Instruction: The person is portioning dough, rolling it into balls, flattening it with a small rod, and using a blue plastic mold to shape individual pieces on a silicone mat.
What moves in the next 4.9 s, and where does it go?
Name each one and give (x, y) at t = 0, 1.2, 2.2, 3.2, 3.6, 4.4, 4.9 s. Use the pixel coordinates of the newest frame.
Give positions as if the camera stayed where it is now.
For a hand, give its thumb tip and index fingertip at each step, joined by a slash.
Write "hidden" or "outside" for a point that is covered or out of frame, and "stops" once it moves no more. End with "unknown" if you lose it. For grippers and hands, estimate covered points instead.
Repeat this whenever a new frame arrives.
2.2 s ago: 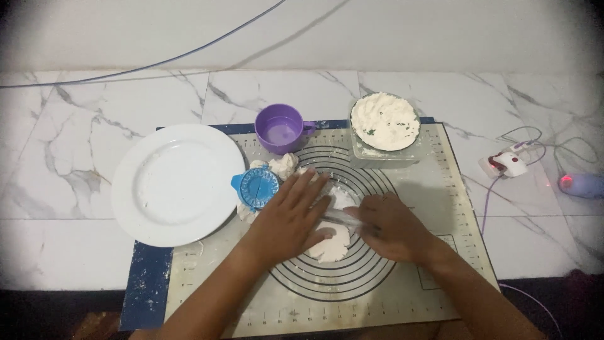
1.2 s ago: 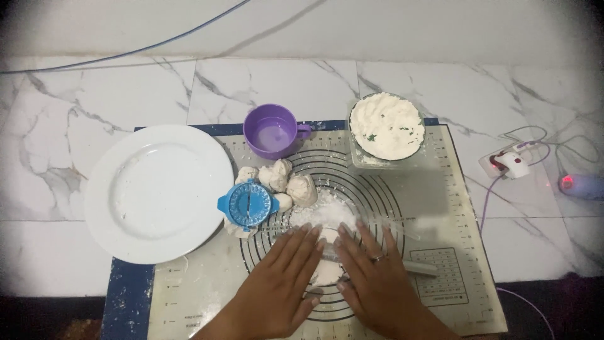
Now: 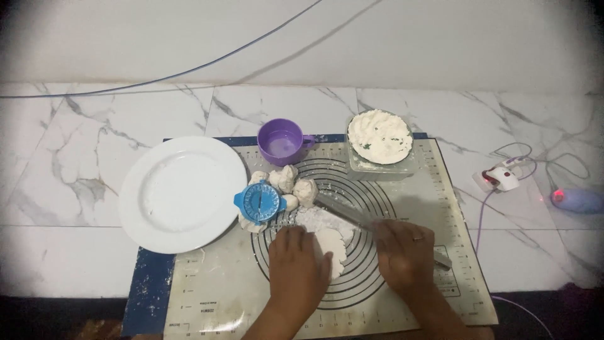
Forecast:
metal rolling rod: (382, 231) (350, 232) (353, 268) (387, 224) (387, 225) (352, 231) (360, 251)
flattened dough piece: (325, 252) (328, 247) (328, 250) (328, 253) (329, 244) (334, 254) (335, 258)
left hand: (329, 256)/(313, 237) (333, 237)/(329, 198) (324, 315)/(326, 266) (322, 247)/(312, 233) (331, 255)/(334, 250) (344, 239)/(344, 201) (333, 265)/(336, 228)
right hand: (377, 237)/(374, 223) (351, 236)/(344, 227) (349, 289)/(341, 260) (387, 229)/(384, 217) (387, 231)/(384, 218) (356, 229)/(350, 227) (350, 263)/(350, 229)

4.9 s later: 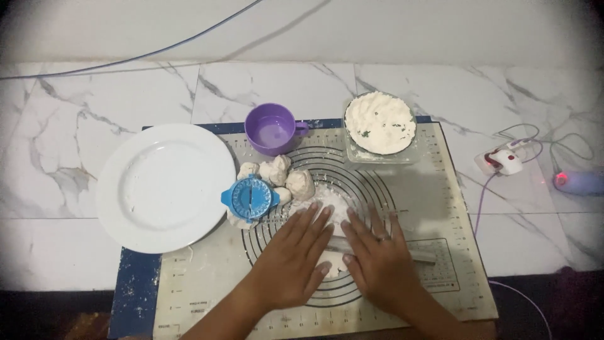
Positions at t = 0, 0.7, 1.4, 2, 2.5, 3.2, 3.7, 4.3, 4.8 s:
metal rolling rod: (357, 247) (362, 268) (385, 222) (371, 234) (354, 225) (358, 281) (389, 225) stops
flattened dough piece: (330, 255) (326, 263) (329, 255) (324, 253) (324, 245) (324, 254) (326, 251) (322, 251) (325, 225)
left hand: (328, 264)/(330, 224) (312, 299)/(310, 279) (321, 248)/(312, 234) (322, 274)/(306, 255) (339, 231)/(340, 189) (332, 320)/(331, 268) (326, 243)/(312, 222) (315, 237)/(310, 231) (318, 242)/(323, 229)
right hand: (346, 259)/(346, 224) (361, 262)/(357, 262) (385, 227)/(383, 212) (377, 247)/(364, 227) (347, 221)/(339, 192) (356, 285)/(349, 266) (389, 229)/(386, 218) stops

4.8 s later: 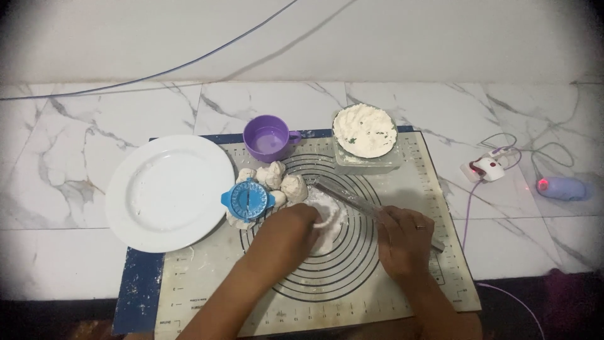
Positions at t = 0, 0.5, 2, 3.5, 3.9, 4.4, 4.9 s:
metal rolling rod: (377, 214) (346, 229) (389, 205) (394, 209) stops
flattened dough piece: (319, 219) (320, 245) (325, 246) (323, 248) (330, 258) (319, 224) (321, 199)
blue plastic dumpling mold: (247, 200) (247, 200) (252, 204) (289, 165) (288, 164) (308, 185) (317, 179)
left hand: (312, 233)/(318, 222) (322, 242)/(309, 219) (246, 203)/(229, 195) (285, 168)/(285, 164) (283, 159)/(285, 162) (287, 176)/(294, 186) (295, 182)/(304, 188)
right hand: (381, 223)/(378, 211) (359, 240)/(343, 223) (392, 208)/(384, 199) (308, 249)/(321, 221) (315, 251)/(324, 234) (324, 217)/(324, 213) (329, 185)/(328, 177)

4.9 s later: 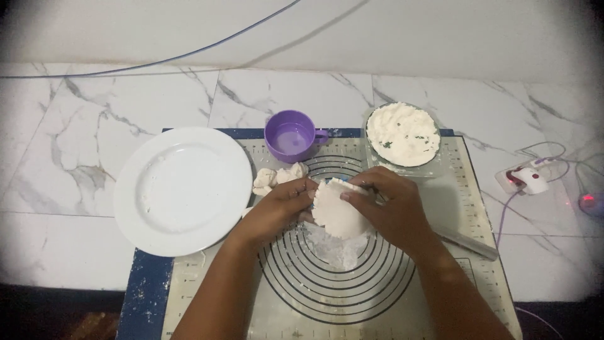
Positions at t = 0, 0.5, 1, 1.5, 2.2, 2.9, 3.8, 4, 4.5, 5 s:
flattened dough piece: (340, 209) (338, 210) (339, 192) (338, 188) (336, 187) (335, 184) (295, 175) (304, 185) (331, 202) (328, 199)
blue plastic dumpling mold: (338, 187) (334, 191) (329, 195) (326, 191) (325, 190) (325, 197) (292, 177) (303, 186) (328, 203) (324, 199)
left hand: (313, 190)/(322, 196) (317, 191)/(327, 197) (302, 181)/(316, 186) (309, 191)/(318, 181) (321, 201)/(322, 189) (332, 202)/(320, 185) (285, 180)/(290, 157) (295, 185)/(301, 169) (324, 202)/(331, 186) (321, 194)/(328, 185)
right hand: (352, 195)/(351, 187) (341, 193)/(342, 186) (332, 192)/(347, 170) (341, 185)/(345, 173) (328, 210)/(331, 183) (349, 189)/(339, 178) (330, 216)/(324, 205) (337, 210)/(333, 190) (324, 233)/(322, 187) (325, 219)/(326, 187)

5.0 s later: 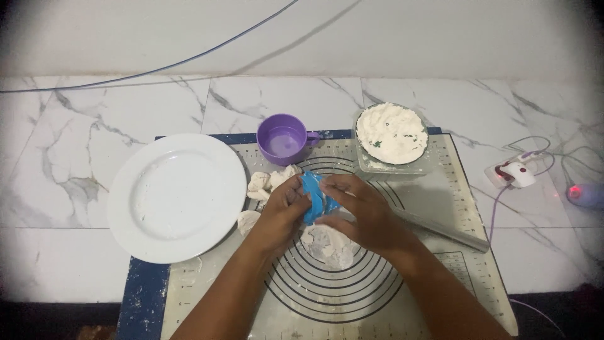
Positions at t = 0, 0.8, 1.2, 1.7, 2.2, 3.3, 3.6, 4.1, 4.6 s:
flattened dough piece: (322, 199) (309, 188) (301, 182) (300, 184) (324, 186) (331, 176) (338, 178) (342, 177) (335, 187)
blue plastic dumpling mold: (318, 198) (306, 189) (298, 184) (300, 184) (323, 187) (319, 177) (323, 183) (322, 181) (289, 157)
left hand: (315, 194)/(322, 185) (301, 181)/(307, 178) (292, 176)/(297, 174) (292, 180)/(298, 169) (309, 187)/(309, 166) (295, 178)/(307, 176) (313, 190)/(318, 185) (312, 191)/(317, 187) (268, 166)/(278, 164)
right hand: (320, 219)/(320, 187) (318, 207)/(313, 205) (311, 209)/(307, 209) (324, 212)/(324, 216) (330, 200)/(336, 176) (348, 169)/(341, 156) (326, 190)/(339, 165) (332, 184)/(341, 165) (338, 182)/(335, 181)

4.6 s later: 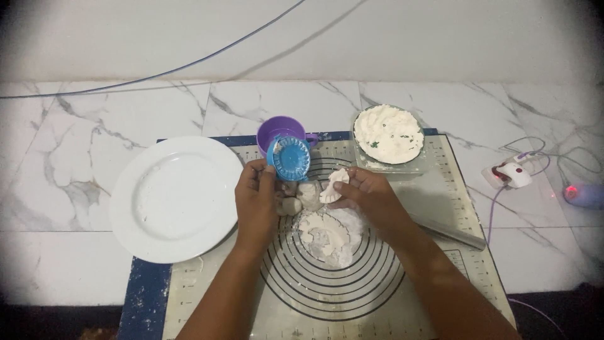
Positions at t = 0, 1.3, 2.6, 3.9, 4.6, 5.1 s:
flattened dough piece: (334, 186) (197, 147) (189, 145) stops
blue plastic dumpling mold: (289, 158) (116, 149) (310, 176) (305, 174) (302, 170) (306, 175)
left hand: (269, 167)/(278, 165) (109, 166)/(116, 162) (305, 201)/(307, 194) (301, 203)/(300, 193) (289, 194)/(293, 185) (289, 191)/(295, 176)
right hand: (337, 181)/(335, 181) (202, 142)/(198, 136) (296, 194)/(301, 176) (299, 192)/(303, 183) (319, 180)/(318, 175) (311, 196)/(307, 177)

